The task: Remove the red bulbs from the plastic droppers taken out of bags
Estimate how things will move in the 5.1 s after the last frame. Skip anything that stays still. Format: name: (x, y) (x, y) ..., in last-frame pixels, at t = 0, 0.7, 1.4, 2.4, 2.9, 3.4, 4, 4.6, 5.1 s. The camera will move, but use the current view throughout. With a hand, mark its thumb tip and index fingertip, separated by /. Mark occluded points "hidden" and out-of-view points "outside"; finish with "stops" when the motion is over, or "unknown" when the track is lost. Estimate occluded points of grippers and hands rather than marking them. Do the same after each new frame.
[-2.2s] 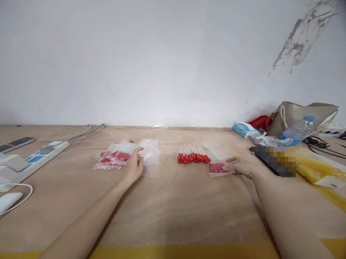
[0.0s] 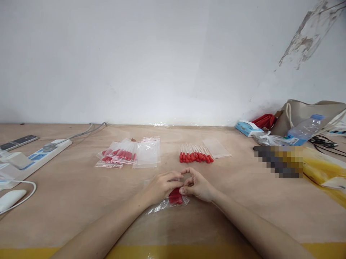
clear zip bag: (170, 196) (167, 196) (167, 196) (166, 195) (166, 193) (163, 195) (167, 196) (172, 185) (174, 185)
left hand: (179, 185)/(186, 186) (176, 184)/(177, 187) (177, 186)/(181, 187) (174, 184)/(176, 188) (172, 181)/(174, 185) (168, 180)/(175, 184) (166, 208)/(174, 175) (172, 192)/(174, 171) (173, 192)/(175, 173)
right hand: (180, 192)/(182, 175) (181, 185)/(182, 176) (181, 193)/(181, 177) (180, 189)/(182, 179) (181, 186)/(175, 187) (184, 188)/(183, 191) (182, 185)/(177, 187) (180, 185)/(180, 177) (192, 172)/(189, 171)

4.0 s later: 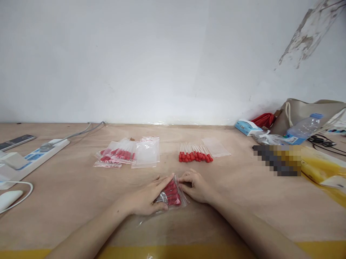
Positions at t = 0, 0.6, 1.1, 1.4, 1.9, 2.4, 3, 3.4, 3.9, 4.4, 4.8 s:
clear zip bag: (167, 196) (172, 185) (174, 184) (174, 184) (174, 184) (174, 184) (174, 184) (173, 184) (174, 185) stops
bunch of red-bulb droppers: hidden (179, 178) (183, 174) (214, 148) (208, 151) (209, 154) (208, 154) hidden hidden hidden hidden
bunch of red-bulb droppers: hidden hidden hidden hidden hidden hidden hidden (174, 184) (179, 180) (213, 151) (208, 151)
left hand: (165, 208)/(173, 175) (172, 192)/(174, 170) stops
right hand: (181, 184)/(177, 186) (180, 185)/(180, 177) (192, 172)/(188, 171) (221, 152)/(217, 150) (213, 155)/(208, 152) (214, 154)/(212, 154) (210, 159)/(210, 161) (182, 185)/(179, 183) (183, 183)/(184, 180) (225, 149)/(222, 146) (215, 156)/(212, 152)

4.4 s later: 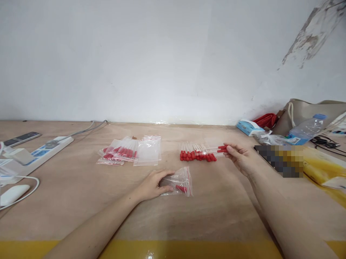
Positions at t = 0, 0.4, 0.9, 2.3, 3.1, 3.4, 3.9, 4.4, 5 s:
clear zip bag: (176, 183) (176, 184) (175, 184) (176, 186) (176, 187) (175, 189) (200, 147) (223, 149) (223, 149)
red-bulb plastic dropper: (175, 186) (175, 186) (175, 186) (210, 147) hidden hidden hidden hidden hidden
clear zip bag: (125, 148) (125, 148) (125, 148) (125, 148) (125, 148) (125, 148) (125, 148) (124, 148) (128, 141)
left hand: (173, 189)/(175, 172) (174, 189)/(176, 173) (174, 189)/(176, 172) (172, 198)/(178, 175) (172, 199)/(178, 175) (172, 202)/(178, 176) (155, 162)/(155, 157) (129, 153)/(124, 148) (132, 148)/(131, 148)
right hand: (226, 148)/(223, 145) (216, 155)/(213, 151) (218, 153)/(215, 153) (219, 148)/(220, 150) (185, 174)/(192, 175) (184, 180)/(190, 179) (215, 151)/(219, 152) (232, 152)/(236, 153) (208, 158)/(207, 158)

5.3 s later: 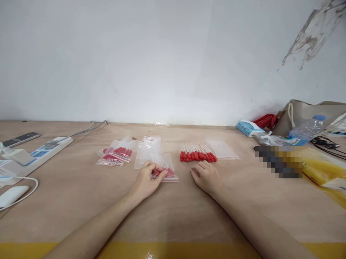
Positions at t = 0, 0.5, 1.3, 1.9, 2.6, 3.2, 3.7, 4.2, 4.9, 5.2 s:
clear zip bag: (164, 168) (168, 175) (169, 180) (169, 172) (168, 170) (168, 170) (169, 171) (166, 170) (184, 185) (184, 184)
left hand: (165, 171)/(162, 173) (166, 174)/(165, 173) (173, 189)/(175, 176) (177, 188)/(179, 187) (173, 185)/(173, 188) (174, 184)/(172, 185) (172, 180)/(173, 185) (156, 163)/(156, 163) (166, 175)/(164, 174) (171, 181)/(175, 175)
right hand: (193, 169)/(194, 173) (194, 166)/(192, 163) (185, 190)/(181, 176) (183, 182)/(182, 183) (183, 184)/(181, 187) (180, 183)/(176, 184) (178, 185)/(175, 186) (184, 182)/(182, 164) (190, 174)/(192, 172) (191, 184)/(188, 169)

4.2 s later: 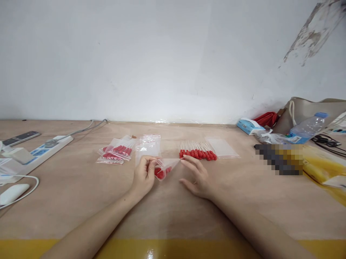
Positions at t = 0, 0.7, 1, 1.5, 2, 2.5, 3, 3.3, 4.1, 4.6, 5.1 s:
clear zip bag: (165, 168) (183, 183) (183, 182) (182, 181) (183, 179) (183, 178) (186, 177) (187, 177) stops
bunch of red-bulb droppers: hidden hidden hidden (176, 180) (169, 175) (155, 166) (152, 148) (170, 148) (174, 149) stops
left hand: (156, 161)/(156, 161) (166, 173)/(164, 172) (171, 179)/(175, 173) (172, 184)/(177, 180) (167, 180)/(173, 176) (153, 167)/(156, 163) (154, 148)/(153, 144) (172, 149)/(170, 146) (176, 158)/(175, 150) (166, 167)/(166, 168) (175, 190)/(180, 186)
right hand: (184, 180)/(182, 163) (190, 172)/(191, 170) (191, 182)/(188, 167) (189, 182)/(187, 168) (189, 181)/(189, 169) (192, 179)/(191, 169) (195, 180)/(193, 169) (195, 180)/(193, 169) (197, 182)/(195, 171) (198, 180)/(196, 170) (193, 178)/(194, 169)

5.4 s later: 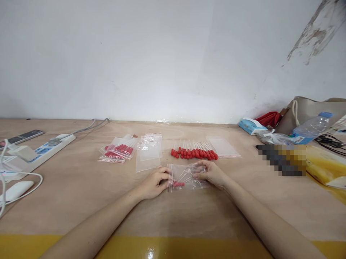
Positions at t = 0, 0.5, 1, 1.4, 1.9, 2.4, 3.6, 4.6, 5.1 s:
clear zip bag: (188, 177) (188, 177) (219, 139) (225, 145) stops
red-bulb plastic dropper: (184, 184) (181, 179) (145, 149) (177, 147) (178, 148) hidden hidden hidden hidden
clear zip bag: (124, 147) (124, 147) (124, 147) (124, 147) (124, 147) (124, 147) (136, 147) (182, 179) (186, 188)
left hand: (174, 184)/(179, 184) (172, 178)/(176, 178) (149, 151)/(148, 148) (175, 153)/(177, 152) (178, 157)/(179, 150) (156, 162)/(158, 155) (119, 144)/(121, 144) (173, 177)/(173, 174) (177, 185)/(175, 183)
right hand: (193, 177)/(195, 167) (195, 178)/(194, 167) (230, 146)/(233, 144) (234, 147)/(236, 146) (227, 151)/(235, 149) (226, 150)/(232, 149) (190, 176)/(186, 173) (180, 176)/(176, 169) (175, 179)/(168, 179)

